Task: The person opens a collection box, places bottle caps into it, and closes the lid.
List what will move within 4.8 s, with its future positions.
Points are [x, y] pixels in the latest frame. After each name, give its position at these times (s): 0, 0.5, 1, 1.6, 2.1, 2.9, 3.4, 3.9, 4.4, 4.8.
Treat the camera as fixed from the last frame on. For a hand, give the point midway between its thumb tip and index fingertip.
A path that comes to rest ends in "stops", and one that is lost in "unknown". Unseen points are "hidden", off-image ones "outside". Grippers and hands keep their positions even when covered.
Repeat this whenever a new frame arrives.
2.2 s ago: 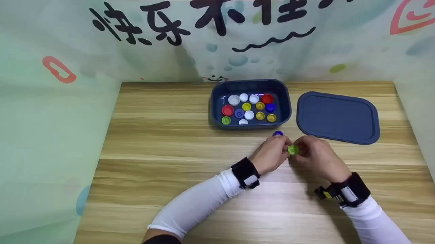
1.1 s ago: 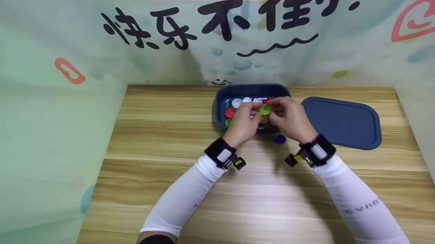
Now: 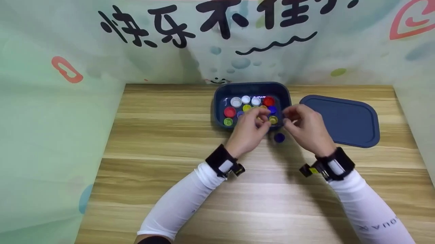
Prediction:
dark blue bottle cap: [279, 138] [279, 138] [278, 141] [283, 141] [270, 129] [241, 116] [240, 120] [238, 124] stops
left hand: [269, 113] [276, 136] [275, 135] [278, 136] [265, 123] [235, 104] [233, 102] [216, 107] [200, 114] [198, 119]
right hand: [283, 112] [287, 131] [280, 137] [282, 137] [269, 124] [243, 108] [260, 106] [320, 105] [368, 118] [376, 127]

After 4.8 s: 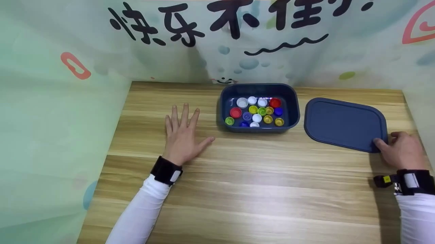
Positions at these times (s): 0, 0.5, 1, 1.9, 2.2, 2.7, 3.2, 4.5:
dark blue plastic lid: [346, 125] [346, 130] [341, 144] [299, 163] [285, 163] [266, 162] [266, 162] [269, 145]
left hand: [204, 119] [206, 121] [207, 122] [209, 130] [212, 138] [230, 150] [225, 145] [223, 138]
right hand: [384, 133] [386, 136] [381, 150] [337, 163] [322, 161] [304, 160] [303, 160] [308, 145]

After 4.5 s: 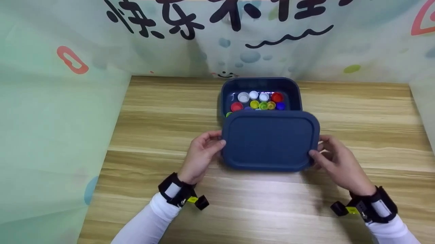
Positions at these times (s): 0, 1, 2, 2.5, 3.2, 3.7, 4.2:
dark blue plastic lid: [271, 141] [263, 94] [261, 99] [261, 100] [261, 102] [262, 108] [264, 113]
dark blue plastic box: [261, 101] [261, 101] [261, 101] [261, 101] [261, 127] [262, 134] [263, 139]
left hand: [224, 133] [221, 94] [225, 97] [224, 99] [224, 101] [224, 107] [225, 112]
right hand: [311, 140] [301, 92] [297, 95] [297, 96] [297, 99] [299, 106] [300, 112]

